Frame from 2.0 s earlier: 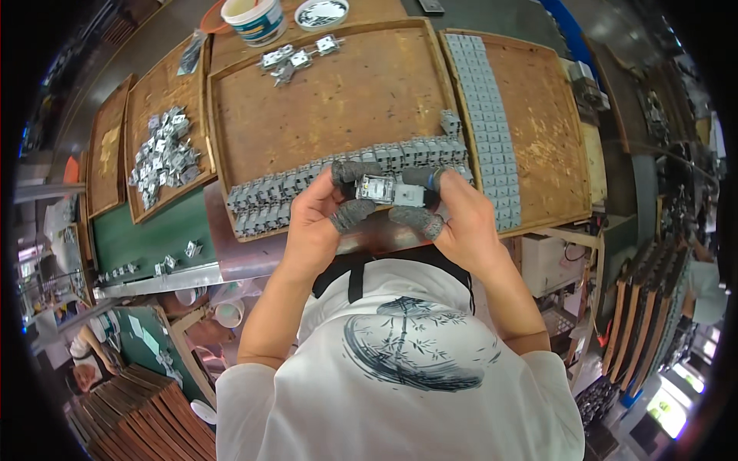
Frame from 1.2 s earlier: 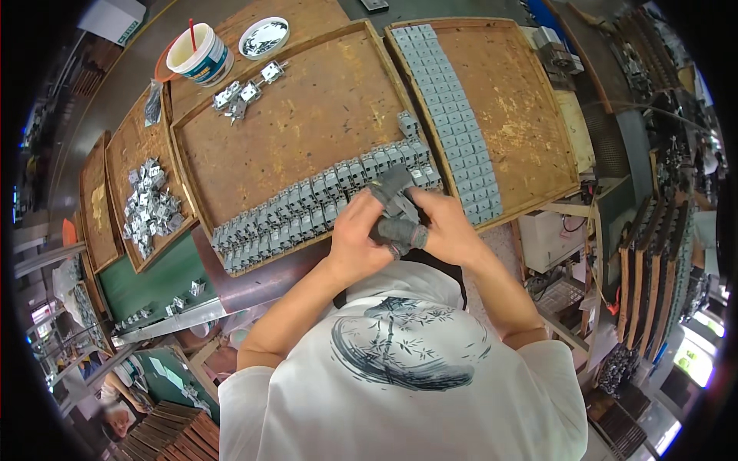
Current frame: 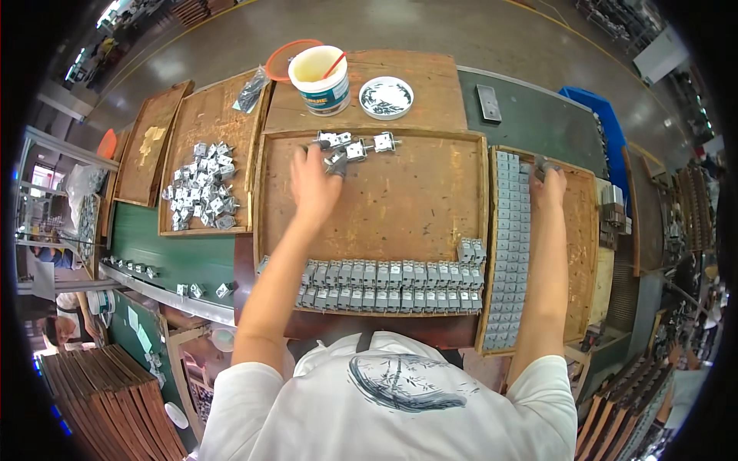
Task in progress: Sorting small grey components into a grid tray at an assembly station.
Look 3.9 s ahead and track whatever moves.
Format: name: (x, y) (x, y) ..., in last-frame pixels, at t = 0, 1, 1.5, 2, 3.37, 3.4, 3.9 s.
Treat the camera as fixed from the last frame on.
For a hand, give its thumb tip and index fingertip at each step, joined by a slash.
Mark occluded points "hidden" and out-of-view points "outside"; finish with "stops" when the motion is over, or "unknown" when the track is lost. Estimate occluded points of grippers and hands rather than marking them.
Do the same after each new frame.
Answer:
silver metal latch body: (334, 164) (396, 274) (402, 286) (429, 286) (447, 280) (448, 273) (451, 249)
grey metal cover: (539, 168) (467, 258) (441, 289) (435, 284) (445, 285) (446, 278) hidden
left hand: (343, 170)/(334, 152) (378, 266)/(397, 246) (400, 297)/(407, 269) (411, 310)/(430, 266) (445, 298)/(462, 260) (442, 288)/(458, 250) (440, 256)/(447, 235)
right hand: (538, 162)/(539, 160) (476, 258)/(476, 240) (434, 305)/(442, 282) (443, 298)/(449, 285) (437, 298)/(451, 291) (448, 288)/(460, 284) (523, 167)/(528, 172)

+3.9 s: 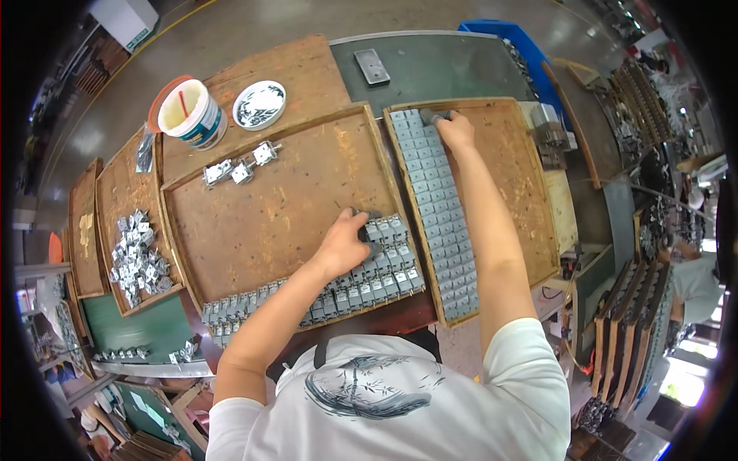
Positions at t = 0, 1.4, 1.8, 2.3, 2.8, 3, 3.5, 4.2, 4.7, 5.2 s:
silver metal latch body: (191, 347) (179, 322) (223, 282) (292, 283) (332, 287) (336, 276) (364, 286) (361, 233) (357, 239) (357, 239)
grey metal cover: (436, 118) (383, 252) (362, 267) (349, 279) (345, 293) (340, 281) (367, 292) hidden hidden hidden
silver metal latch body: (183, 355) (183, 355) (183, 355) (183, 355) (183, 355) (183, 355) (183, 355) (183, 355) (184, 332) (176, 326)
grey metal cover: hidden hidden hidden hidden hidden hidden hidden (451, 122) (454, 119) (415, 171)
left hand: (366, 242)/(368, 218) (183, 326)/(179, 318) (215, 291)/(209, 261) (303, 296)/(291, 262) (331, 298)/(333, 270) (339, 297)/(337, 257) (374, 302)/(365, 258) (357, 245)/(361, 216) (188, 336)/(175, 324) (184, 330)/(177, 314)
right hand: (433, 117)/(442, 121) (393, 226)/(386, 208) (379, 242)/(372, 227) (359, 274)/(356, 250) (368, 288)/(371, 274) (369, 278)/(366, 267) (363, 300)/(374, 278) (440, 124)/(439, 123) (457, 112)/(454, 102) (415, 165)/(410, 150)

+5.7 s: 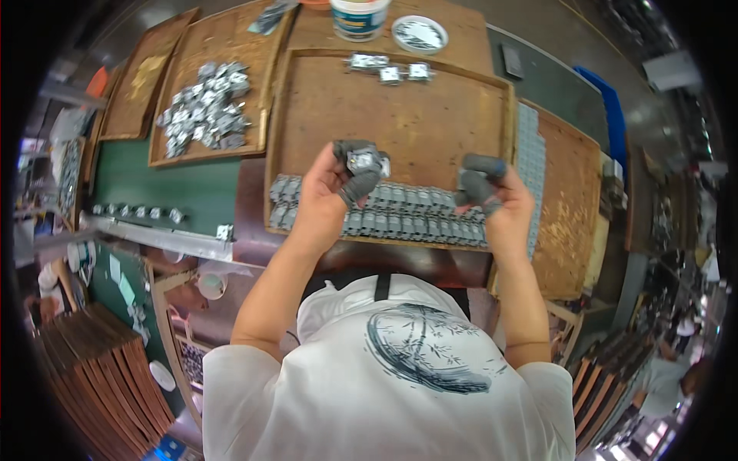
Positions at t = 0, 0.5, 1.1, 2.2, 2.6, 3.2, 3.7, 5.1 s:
silver metal latch body: (364, 163) (451, 195) (466, 197) (448, 182) (464, 179) stops
grey metal cover: (470, 184) (468, 209) (471, 201) hidden hidden hidden hidden hidden
silver metal latch body: (224, 232) (224, 232) (224, 232) (224, 232) (224, 232) (208, 224) (352, 190) (452, 209)
grey metal cover: hidden hidden hidden (528, 142) (551, 144) (544, 147) (544, 165) (462, 215)
left hand: (369, 177)/(365, 144) (439, 212)/(455, 178) (452, 226)/(467, 182) (437, 190)/(452, 170) (316, 186)/(314, 161) (211, 227)/(200, 215) (339, 183)/(336, 166) (430, 223)/(439, 192)
right hand: (470, 179)/(471, 159) (471, 223)/(484, 205) (478, 218)/(488, 206) (535, 147)/(536, 146) (549, 136)/(545, 135) (551, 140)/(548, 140) (543, 160)/(542, 146) (469, 228)/(480, 214)

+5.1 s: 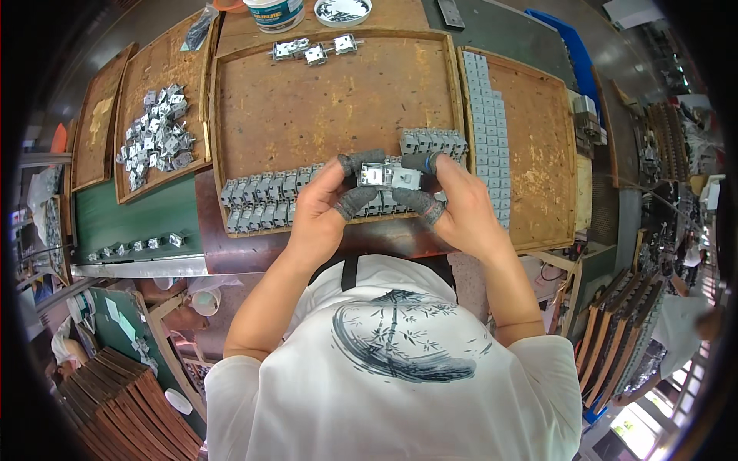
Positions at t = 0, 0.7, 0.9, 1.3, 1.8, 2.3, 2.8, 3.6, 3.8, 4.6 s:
silver metal latch body: (375, 174) (396, 160) (415, 172) (432, 183) (431, 191) (390, 126) (390, 140) stops
grey metal cover: (406, 179) (403, 171) (416, 186) (431, 196) (425, 207) hidden hidden hidden hidden hidden
silver metal latch body: (176, 240) (176, 240) (176, 240) (176, 240) (176, 240) (176, 240) (176, 240) (209, 191) (266, 178) (352, 180)
grey metal cover: hidden hidden hidden hidden hidden (510, 107) (504, 98) (433, 131) (359, 171) (366, 188)
left hand: (371, 194)/(374, 159) (387, 192)/(396, 141) (410, 200)/(417, 145) (434, 211)/(441, 158) (441, 223)/(436, 175) (376, 146)/(382, 122) (376, 158)/(379, 128) (219, 199)/(213, 181) (285, 191)/(277, 158) (373, 203)/(357, 149)
right hand: (417, 191)/(426, 173) (422, 188)/(424, 170) (415, 190)/(428, 167) (414, 213)/(423, 193) (416, 226)/(431, 212) (505, 102)/(503, 105) (501, 92)/(498, 96) (432, 129)/(430, 108) (360, 184)/(367, 160) (369, 198)/(381, 179)

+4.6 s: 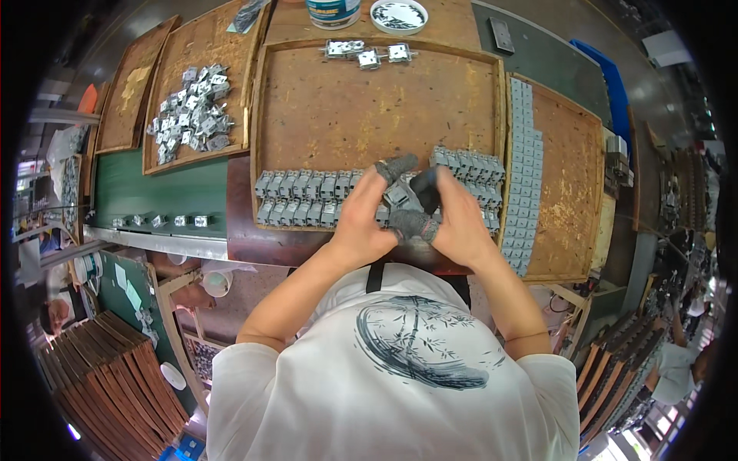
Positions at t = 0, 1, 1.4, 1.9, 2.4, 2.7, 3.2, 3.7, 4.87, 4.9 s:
silver metal latch body: (399, 194) (419, 159) (427, 156) stops
silver metal latch body: (202, 220) (202, 220) (202, 220) (215, 204) (347, 201) (379, 195) (395, 189) (437, 209) (441, 196) (443, 188)
grey metal cover: hidden (534, 136) (557, 138) (510, 164) (397, 201) (396, 194) (407, 194) (433, 219) hidden hidden
left hand: (412, 217)/(405, 162) (410, 169)/(422, 146) (289, 176)/(283, 150) (224, 204)/(220, 194) (356, 215)/(357, 181) (382, 211)/(386, 180) (392, 222)/(394, 179) (429, 238)/(439, 185) (432, 215)/(433, 179) (418, 204)/(417, 169)
right hand: (409, 212)/(422, 195) (534, 134)/(534, 133) (557, 132)/(558, 133) (507, 159)/(510, 140) (400, 216)/(416, 193) (412, 205)/(415, 189) (422, 204)/(426, 190) (416, 234)/(430, 218) (445, 208)/(451, 202) (463, 195)/(464, 192)

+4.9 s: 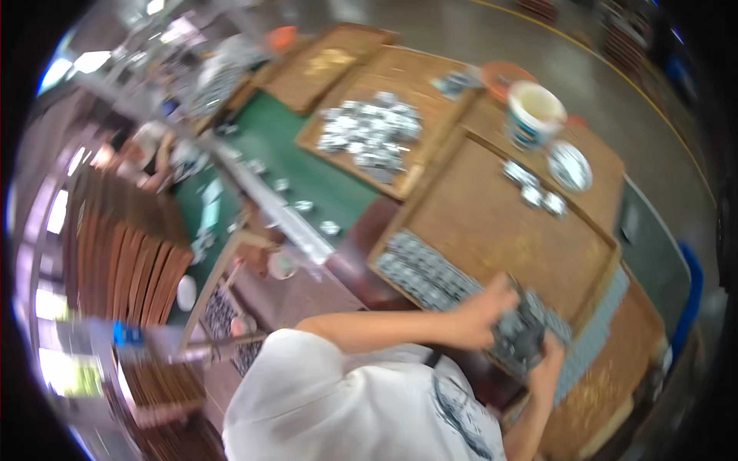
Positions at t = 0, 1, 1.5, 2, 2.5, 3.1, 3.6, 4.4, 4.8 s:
silver metal latch body: (519, 326) (508, 286) stops
silver metal latch body: (330, 227) (330, 227) (327, 224) (430, 269) (492, 320) (507, 340) (500, 273) hidden hidden
grey metal cover: hidden (616, 328) (582, 345) (492, 319) (492, 320) (498, 344) hidden hidden hidden
silver metal latch body: (303, 206) (303, 206) (303, 206) (303, 206) (303, 206) (303, 206) (303, 206) (303, 206) (313, 225)
grey metal cover: hidden hidden hidden hidden hidden hidden (601, 340) (616, 340) (593, 333)
left hand: (492, 327)/(508, 301) (493, 288)/(506, 272) (333, 218)/(324, 211) (417, 267)/(426, 246) (473, 327)/(491, 305) (485, 356)/(516, 323) (479, 275)/(500, 260) (487, 274)/(501, 252) (318, 227)/(309, 218)
right hand: (527, 338)/(529, 336) (616, 318)/(617, 321) (588, 341)/(596, 328) (490, 326)/(505, 314) (496, 334)/(507, 324) (480, 349)/(487, 339) (602, 340)/(602, 335) (621, 332)/(621, 332) (596, 330)/(603, 319)

